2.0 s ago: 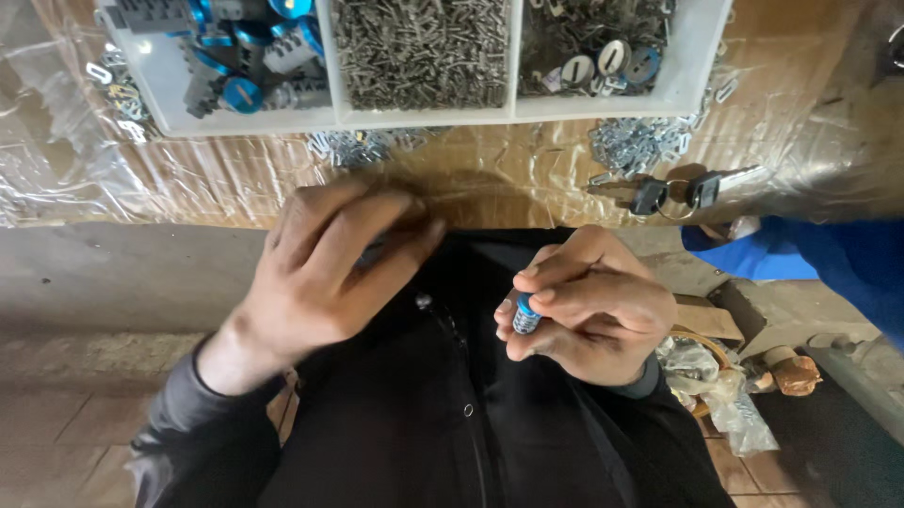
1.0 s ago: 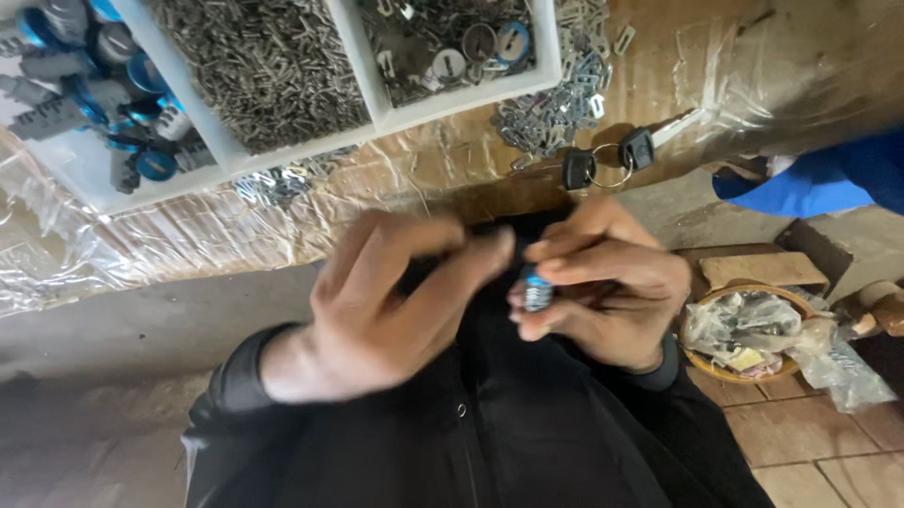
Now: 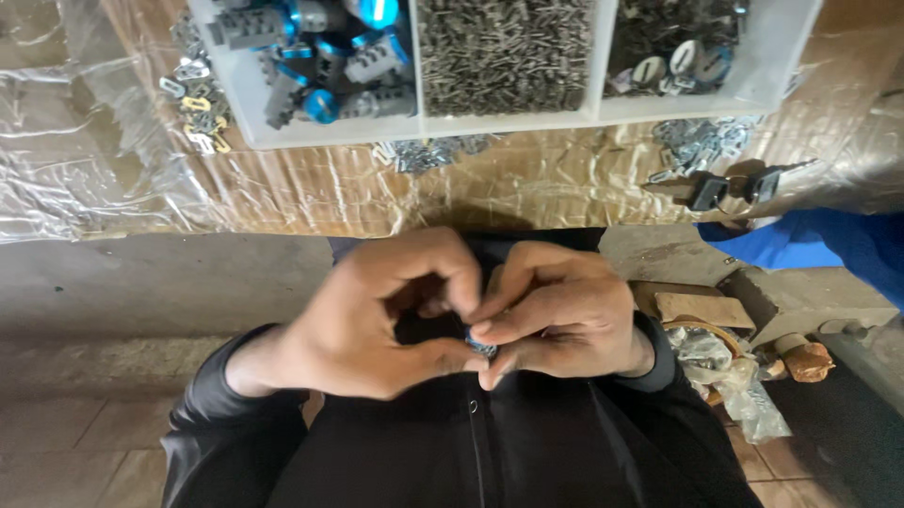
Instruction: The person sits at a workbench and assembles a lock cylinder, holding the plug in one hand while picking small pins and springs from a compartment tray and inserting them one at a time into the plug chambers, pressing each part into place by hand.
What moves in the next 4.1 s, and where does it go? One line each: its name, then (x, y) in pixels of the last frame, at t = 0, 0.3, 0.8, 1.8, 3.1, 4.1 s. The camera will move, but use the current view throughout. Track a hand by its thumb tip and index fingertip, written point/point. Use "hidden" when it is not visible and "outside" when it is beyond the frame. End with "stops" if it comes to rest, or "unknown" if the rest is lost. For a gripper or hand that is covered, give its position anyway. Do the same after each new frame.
grey lock plug with blue cap: (482, 341) (547, 299) (553, 275) (567, 274) hidden hidden
pair of black-headed keys on a ring: (734, 190) (734, 190) (734, 190) (474, 271) hidden hidden
left hand: (480, 362)/(463, 307) (464, 227)/(457, 178) (521, 302)/(531, 299) (463, 255)/(473, 243) (360, 45)/outside (343, 29)/outside
right hand: (488, 375)/(478, 328) (549, 335)/(561, 279) (549, 312)/(571, 251) (581, 284)/(582, 258) outside outside

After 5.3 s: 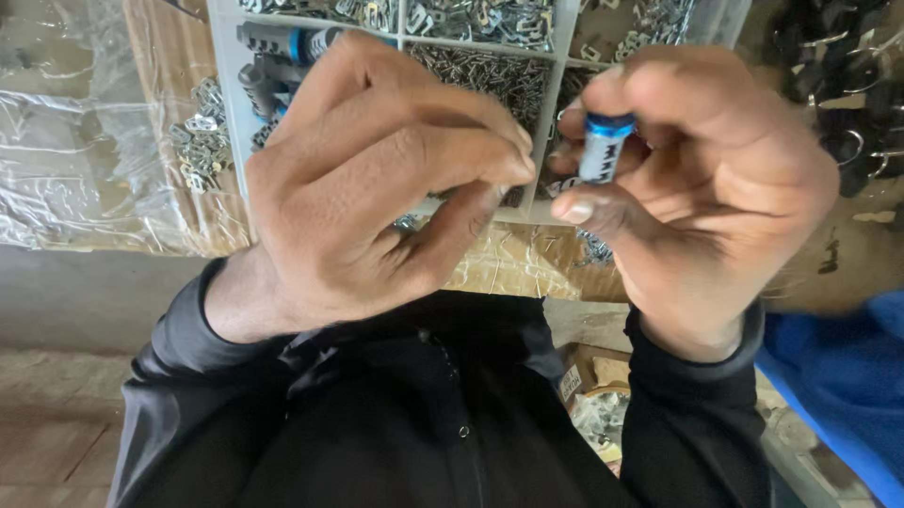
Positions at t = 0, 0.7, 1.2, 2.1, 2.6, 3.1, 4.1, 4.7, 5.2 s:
grey lock plug with blue cap: (603, 148) (570, 148) (552, 176) (545, 166) (535, 170) (581, 117) (590, 115) (565, 165) (588, 127)
left hand: (490, 162)/(495, 161) (506, 153)/(495, 132) (510, 174)/(472, 131) (511, 158)/(473, 159) (498, 151)/(459, 153) (498, 122)/(497, 111) (539, 94)/(539, 69) (516, 168)/(463, 154) (484, 134)/(481, 123)
right hand: (566, 187)/(637, 90) (553, 177)/(609, 102) (551, 193)/(588, 153) (541, 180)/(574, 147) (545, 178)/(573, 150) (559, 150)/(618, 84) (570, 141)/(622, 63) (540, 191)/(589, 147) (560, 156)/(623, 83)

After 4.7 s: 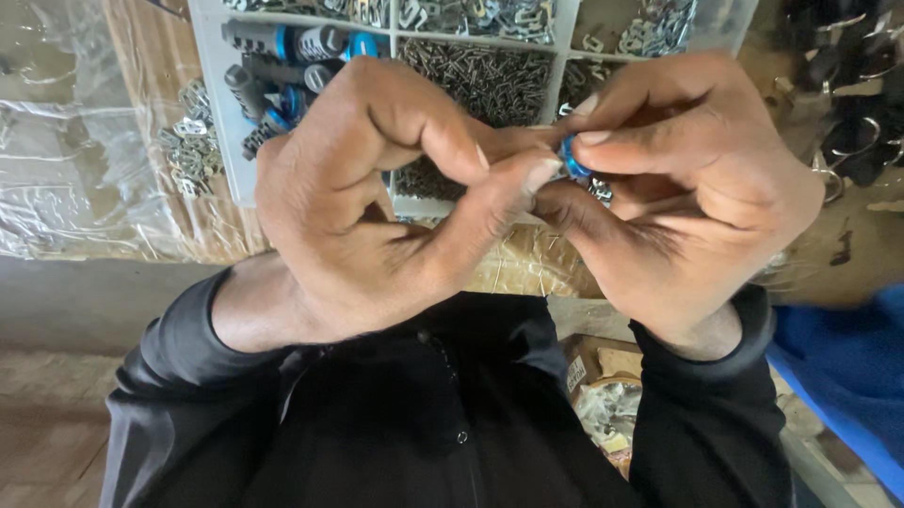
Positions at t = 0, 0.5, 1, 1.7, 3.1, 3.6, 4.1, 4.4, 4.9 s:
grey lock plug with blue cap: (568, 159) (592, 119) (578, 126) (560, 153) (586, 120) (689, 349) (579, 342) (646, 320) (733, 281)
pair of black-headed keys on a ring: hidden hidden hidden hidden hidden hidden hidden (471, 356) (646, 258)
left hand: (517, 165)/(461, 151) (483, 128)/(479, 118) (488, 147)/(480, 127) (522, 160)/(494, 129) (476, 135)/(476, 135) (667, 298)/(672, 264) (764, 255)/(807, 228) (444, 360)/(446, 345) (513, 296)/(557, 293)
right hand: (542, 187)/(593, 140) (562, 150)/(629, 72) (570, 154)/(622, 83) (559, 168)/(603, 112) (568, 136)/(618, 68) (642, 357)/(706, 339) (554, 359)/(599, 343) (615, 342)/(673, 328) (684, 292)/(767, 279)

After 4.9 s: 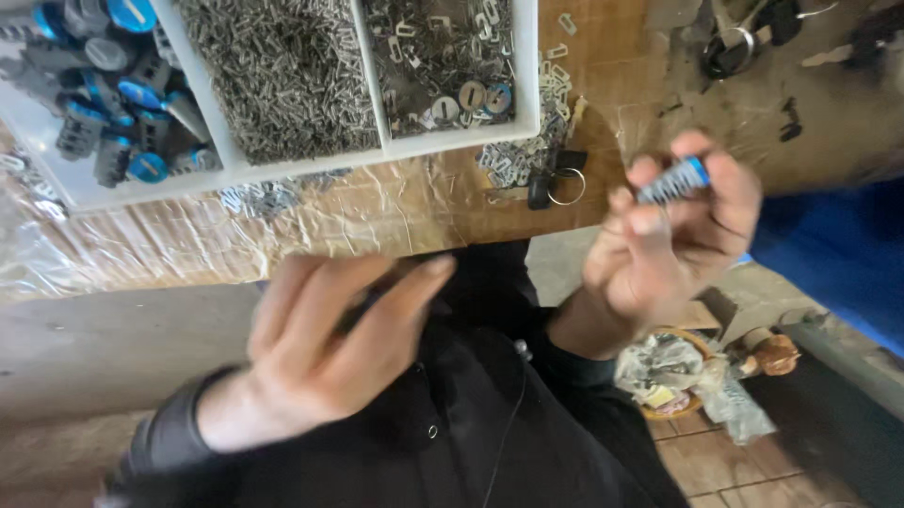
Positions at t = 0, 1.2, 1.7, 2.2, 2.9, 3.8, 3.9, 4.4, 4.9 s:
grey lock plug with blue cap: (674, 182) (303, 369) (329, 333) (388, 312) (388, 349) (435, 313) (447, 315) (430, 295) (420, 297)
small flat metal lock wafer: hidden (149, 195) (160, 194) (241, 313) hidden hidden hidden hidden hidden
left hand: (421, 247)/(451, 230) (198, 273)/(123, 230) (254, 264)/(184, 215) (278, 297)/(265, 293) (365, 337)/(366, 332) (372, 247)/(350, 194) (386, 238)/(351, 165) (348, 293)/(333, 284) (277, 285)/(292, 270)
right hand: (627, 208)/(708, 170) (310, 393)/(295, 358) (339, 363)/(326, 320) (387, 338)/(391, 285) (394, 357)/(382, 323) (435, 342)/(431, 289) (452, 346)/(451, 294) (432, 326)/(433, 274) (419, 323)/(426, 264)

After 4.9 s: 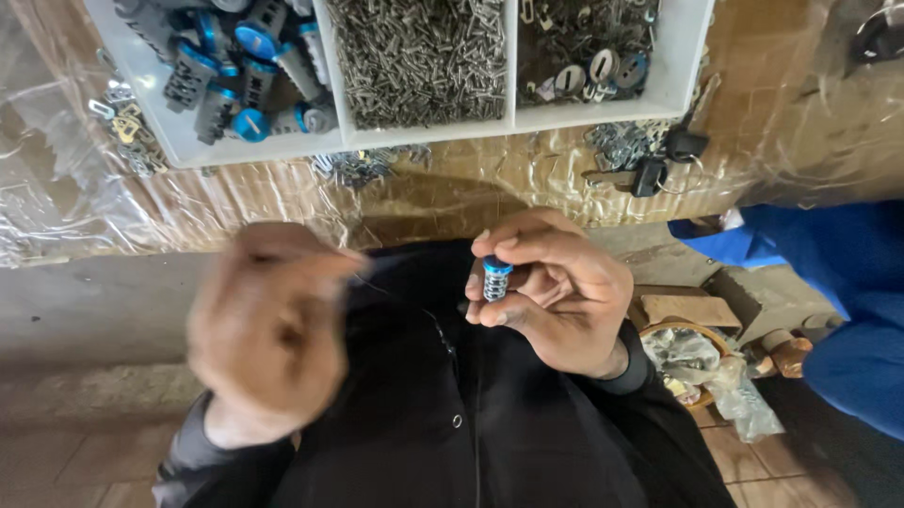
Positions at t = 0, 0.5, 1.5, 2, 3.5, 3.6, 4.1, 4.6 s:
grey lock plug with blue cap: (496, 279) (494, 287) (520, 288) (508, 295) (564, 288) (551, 291) (538, 293) (533, 307)
left hand: (349, 257)/(371, 243) (469, 313)/(477, 301) (460, 227)/(468, 170) (460, 239)/(449, 174) (373, 228)/(372, 194) (383, 264)/(384, 242) (511, 318)/(519, 317) (517, 306)/(538, 261)
right hand: (492, 307)/(506, 246) (495, 316)/(494, 269) (515, 322)/(525, 271) (501, 317)/(514, 274) (547, 318)/(582, 269) (535, 319)/(568, 266) (543, 312)/(548, 272) (533, 335)/(538, 283)

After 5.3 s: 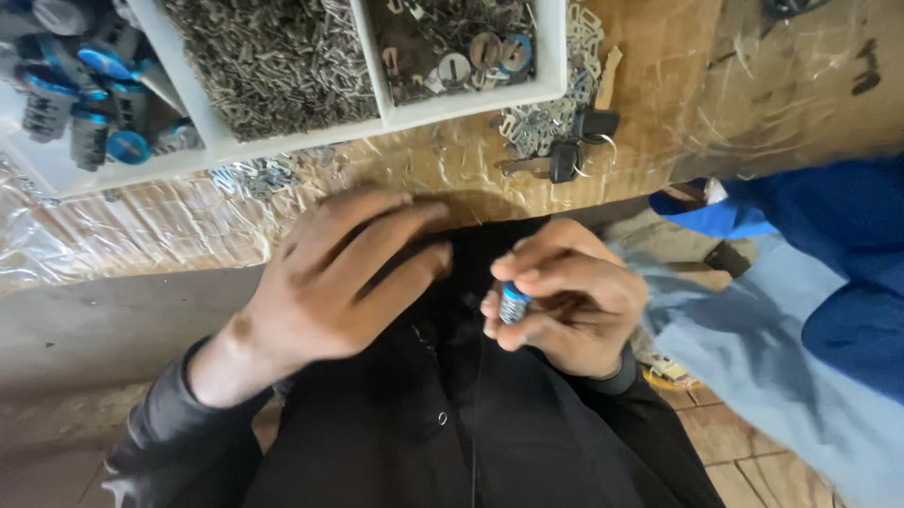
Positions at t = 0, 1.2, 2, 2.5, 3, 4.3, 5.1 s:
grey lock plug with blue cap: (513, 302) hidden (482, 287) (465, 278) (473, 298) (480, 294) (500, 279)
left hand: (416, 276)/(414, 257) (389, 354)/(383, 317) (385, 230)/(362, 172) (355, 248)/(359, 237) (359, 266)/(359, 246) (457, 289)/(463, 236) (374, 242)/(378, 241)
right hand: (504, 330)/(520, 275) (416, 362)/(405, 312) (479, 323)/(489, 262) (467, 313)/(478, 249) (467, 331)/(486, 272) (479, 323)/(488, 274) (490, 314)/(513, 251)

